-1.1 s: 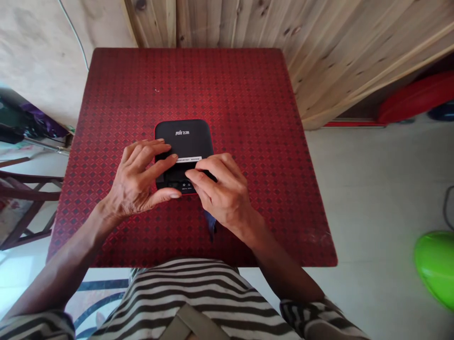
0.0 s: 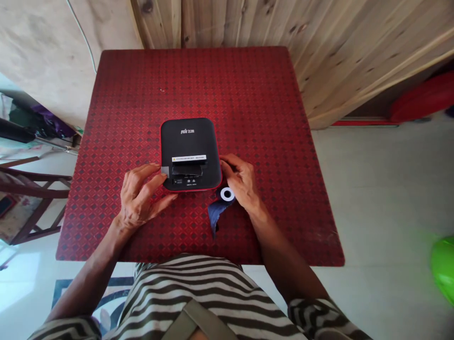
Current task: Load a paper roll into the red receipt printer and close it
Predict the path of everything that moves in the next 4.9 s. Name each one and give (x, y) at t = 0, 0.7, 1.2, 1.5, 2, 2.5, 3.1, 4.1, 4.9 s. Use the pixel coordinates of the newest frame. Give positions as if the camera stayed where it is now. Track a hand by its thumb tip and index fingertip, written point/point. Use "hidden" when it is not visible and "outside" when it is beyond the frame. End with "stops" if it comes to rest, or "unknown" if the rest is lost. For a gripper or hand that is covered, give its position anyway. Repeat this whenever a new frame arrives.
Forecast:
red and black receipt printer: (190, 155) (191, 154) (190, 148) (189, 144) stops
dark paper roll with white core: hidden hidden (188, 154) (188, 154) (188, 148) (261, 116) (238, 138) stops
dark paper roll with white core: (225, 195) (225, 195) (225, 195) (225, 195) (225, 195) (225, 195) (225, 195) (190, 147) (191, 151)
right hand: (218, 160)/(210, 162) (214, 161)/(209, 164) (219, 160)/(213, 160) (202, 154)/(196, 155) (186, 149)/(182, 149) (251, 126)/(259, 116) (243, 150)/(255, 129) (195, 151)/(180, 148) (195, 147)/(178, 151)

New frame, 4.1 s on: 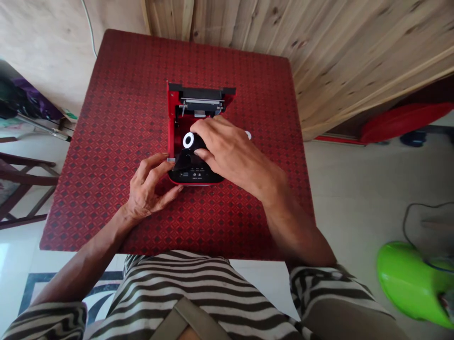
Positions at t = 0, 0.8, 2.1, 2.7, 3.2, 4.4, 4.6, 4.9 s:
red and black receipt printer: (198, 137) (198, 137) (197, 146) (198, 147) (197, 148) (197, 137) stops
left hand: (181, 186)/(174, 162) (182, 186)/(175, 162) (185, 201)/(196, 145) (188, 190)/(187, 150) (178, 185)/(174, 163) (183, 188)/(172, 163) (182, 188)/(177, 164) (180, 186)/(177, 165)
right hand: (202, 145)/(187, 140) (200, 141)/(182, 144) (205, 168)/(196, 165) (233, 168)/(231, 155) (225, 170)/(212, 162) (220, 148)/(212, 143) (190, 140)/(185, 144) (190, 143)/(184, 143)

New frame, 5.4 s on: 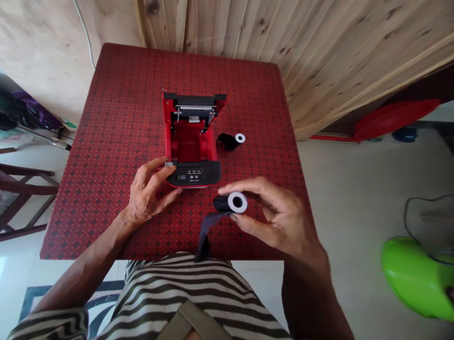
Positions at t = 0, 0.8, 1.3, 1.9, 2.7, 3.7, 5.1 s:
red and black receipt printer: (193, 142) (193, 142) (193, 142) (193, 142) (193, 142) (192, 152) (193, 152)
dark paper roll with white core: (235, 142) (235, 142) (216, 145) (191, 150) (190, 152) hidden hidden
dark paper roll with white core: (231, 203) (217, 200) stops
left hand: (179, 189)/(175, 167) (180, 187)/(174, 166) (181, 188)/(175, 166) (181, 190)/(176, 167) (171, 178)/(163, 142) (186, 198)/(190, 155) (180, 188)/(174, 166)
right hand: (230, 209)/(225, 192) (240, 153)/(249, 138) unknown

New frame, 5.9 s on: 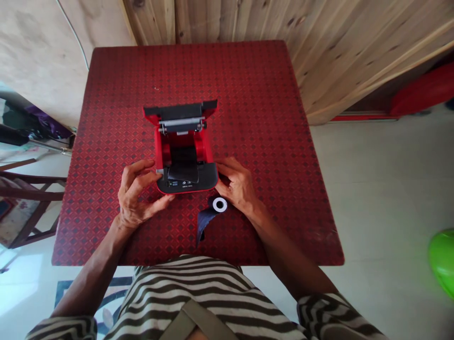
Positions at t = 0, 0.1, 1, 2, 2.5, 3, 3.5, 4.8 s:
dark paper roll with white core: (183, 157) (183, 157) (183, 151) (237, 133) stops
dark paper roll with white core: (216, 204) (216, 204) (216, 204) (216, 204) (217, 204) (184, 152) (186, 153) hidden
left hand: (175, 194)/(161, 174) (175, 195)/(161, 174) (178, 195)/(159, 168) (177, 194)/(160, 167) (180, 195)/(161, 167) (178, 196)/(160, 167) (179, 196)/(159, 167) (175, 180)/(179, 145)
right hand: (208, 173)/(200, 166) (208, 173)/(199, 167) (179, 155)/(175, 158) (236, 141)/(243, 127) (219, 209)/(215, 197) (188, 157)/(179, 153) (189, 147)/(183, 153) (191, 179)/(179, 181)

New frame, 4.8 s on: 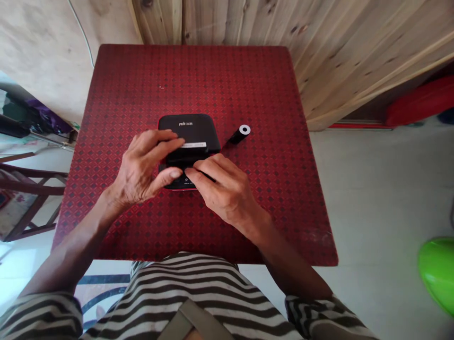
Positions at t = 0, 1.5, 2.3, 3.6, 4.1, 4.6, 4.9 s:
dark paper roll with white core: hidden hidden hidden (186, 147) (239, 189) (220, 198) (220, 198)
left hand: (180, 175)/(184, 142) (178, 191)/(166, 168) (178, 190)/(163, 169) (178, 191)/(165, 164) stops
right hand: (195, 175)/(183, 177) (219, 161)/(210, 163) (219, 162)/(209, 165) (181, 152)/(178, 152) (237, 199)/(233, 181) (237, 190)/(238, 169) (234, 142)/(241, 126)

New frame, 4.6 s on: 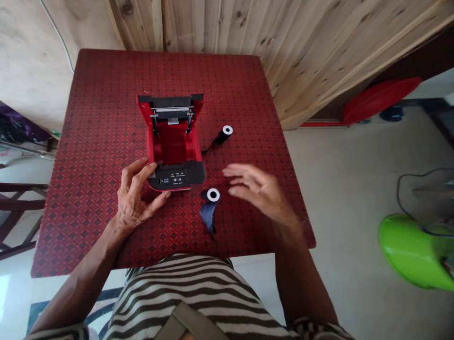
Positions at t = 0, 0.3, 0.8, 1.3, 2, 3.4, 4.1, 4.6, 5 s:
red and black receipt printer: (174, 144) (174, 144) (174, 144) (174, 144) (174, 144) (175, 155) stops
dark paper roll with white core: (223, 135) (223, 135) (238, 166) (175, 151) (171, 155) hidden hidden hidden hidden
left hand: (168, 192)/(154, 164) (169, 192)/(155, 165) (170, 193)/(156, 165) (169, 193)/(156, 166) (155, 187)/(139, 149) (175, 200)/(173, 157) (167, 192)/(152, 171) stops
right hand: (225, 186)/(225, 167) (219, 143)/(224, 127) (234, 176)/(211, 160) (180, 150)/(171, 153) (172, 178)/(169, 168) (181, 174)/(173, 173) (200, 165)/(196, 172) stops

